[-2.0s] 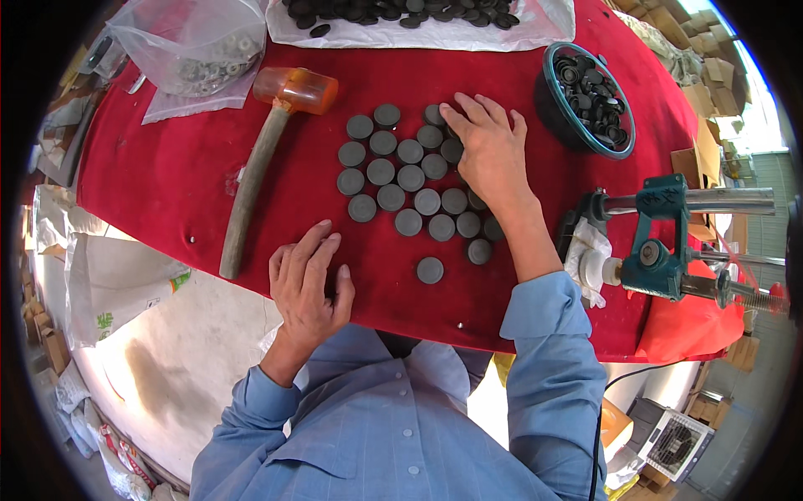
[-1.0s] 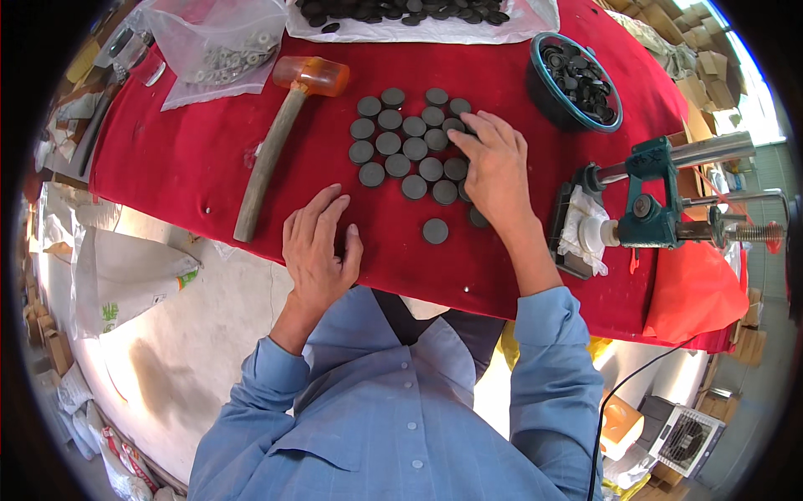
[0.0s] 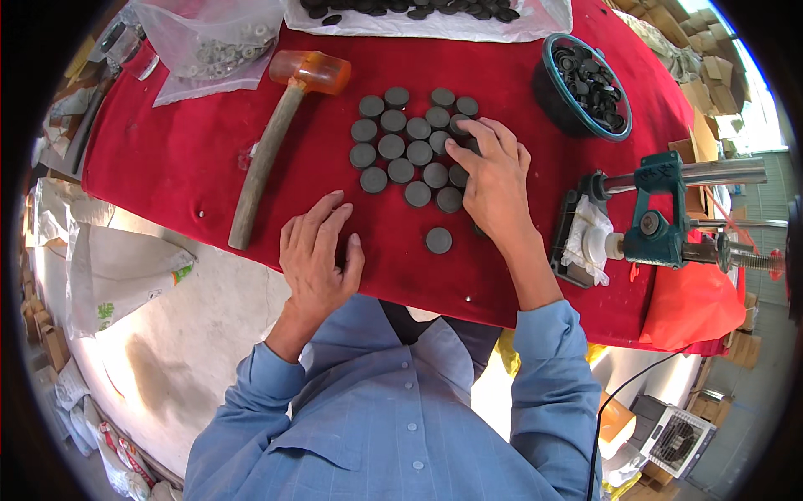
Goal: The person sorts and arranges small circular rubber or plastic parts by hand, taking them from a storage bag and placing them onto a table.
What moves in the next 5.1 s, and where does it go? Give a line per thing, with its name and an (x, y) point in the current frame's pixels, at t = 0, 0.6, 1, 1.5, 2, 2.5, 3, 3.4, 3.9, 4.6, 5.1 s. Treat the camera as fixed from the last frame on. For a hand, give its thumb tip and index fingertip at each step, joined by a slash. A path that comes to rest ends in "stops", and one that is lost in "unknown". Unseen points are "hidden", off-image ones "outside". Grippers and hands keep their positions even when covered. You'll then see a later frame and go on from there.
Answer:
dark gray round disc: (438, 240) (438, 240) (438, 240) (438, 240) (438, 240) (438, 240) (427, 229) (415, 206) stops
dark gray round disc: (485, 221) (485, 221) (485, 221) (485, 221) (485, 221) (485, 221) (485, 221) (485, 221) (485, 221) (456, 212) (454, 211)
left hand: (344, 238)/(346, 205) (345, 237)/(347, 206) (348, 239)/(346, 207) (376, 241)/(385, 199) (381, 238)/(404, 196) (398, 273)/(423, 232) (409, 243)/(421, 219) (374, 205)/(343, 127) (394, 194)/(366, 122) (395, 202)/(373, 130) (388, 196)/(365, 129)
right hand: (471, 170)/(450, 147) (467, 166)/(447, 143) (446, 146)/(418, 124) (537, 251)/(534, 211) (511, 291)/(517, 260) (508, 292)/(513, 260) (472, 235)/(493, 206) (502, 209)/(519, 186) (502, 204)/(513, 178) (455, 236)/(454, 206) (450, 246)/(454, 203)

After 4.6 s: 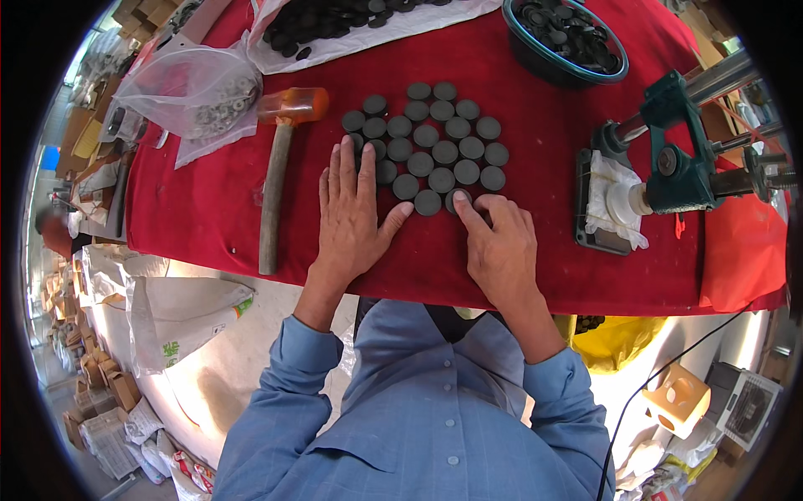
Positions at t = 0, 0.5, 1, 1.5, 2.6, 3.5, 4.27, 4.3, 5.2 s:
left hand: (408, 205)/(366, 143) (400, 201)/(358, 144) (389, 194)/(344, 136) (417, 147)/(397, 91) (436, 139)/(433, 89) (467, 159)/(444, 94) (407, 171)/(403, 122) (411, 170)/(408, 122) (350, 176)/(341, 132)
right hand: (472, 226)/(462, 196) (471, 237)/(462, 193) (473, 235)/(469, 191) (475, 237)/(475, 193) (503, 161)/(514, 123) (540, 197)/(541, 174) (521, 214)/(524, 192) (521, 215)/(524, 192) (514, 226)/(516, 201)

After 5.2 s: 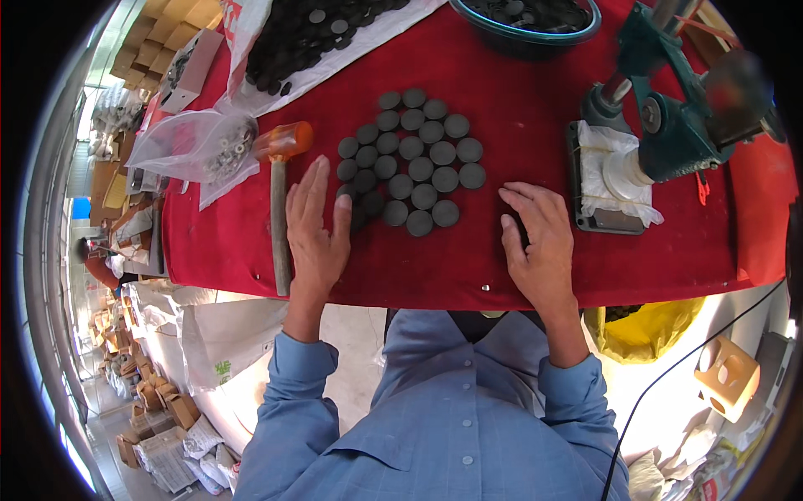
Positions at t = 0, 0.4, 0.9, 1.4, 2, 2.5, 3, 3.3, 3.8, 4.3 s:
left hand: (341, 198)/(323, 160) (389, 212)/(381, 168) (403, 203)/(394, 162) (384, 262)/(364, 218) (402, 252)/(384, 199) (403, 245)/(390, 196) (432, 212)/(407, 156) (439, 210)/(418, 153) (436, 214)/(414, 158) (425, 218)/(386, 174)
right hand: (509, 219)/(505, 193) (511, 221)/(506, 195) (513, 221)/(507, 196) (517, 221)/(508, 196) (515, 218)/(507, 195) (513, 214)/(506, 193) (439, 200)/(454, 141) (443, 187)/(445, 145) (428, 169)/(431, 146) (462, 150)/(454, 127)

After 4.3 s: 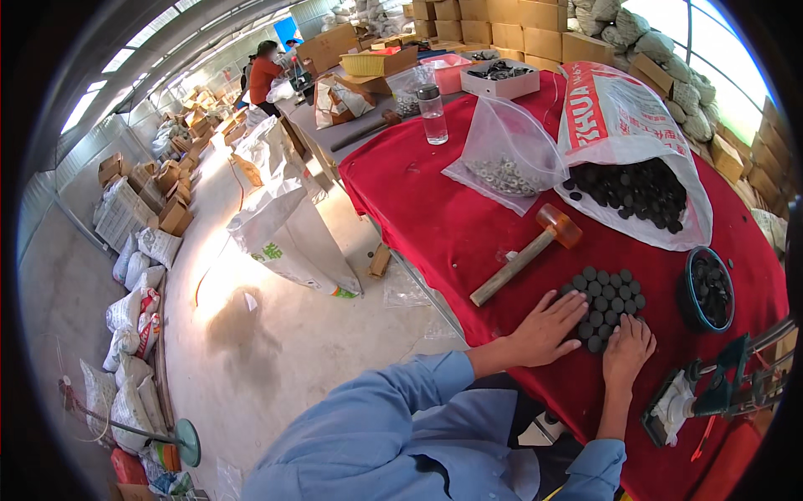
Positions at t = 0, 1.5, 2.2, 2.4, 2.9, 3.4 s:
left hand: (574, 346)/(584, 304) (563, 336)/(573, 266) (563, 334)/(574, 264) (564, 334)/(578, 265) (563, 334)/(578, 265) (554, 332)/(568, 300)
right hand: (618, 332)/(626, 317) (647, 320)/(653, 292) (638, 318)/(638, 292) (630, 333)/(634, 303) (630, 335)/(635, 304) (699, 417)/(716, 423)

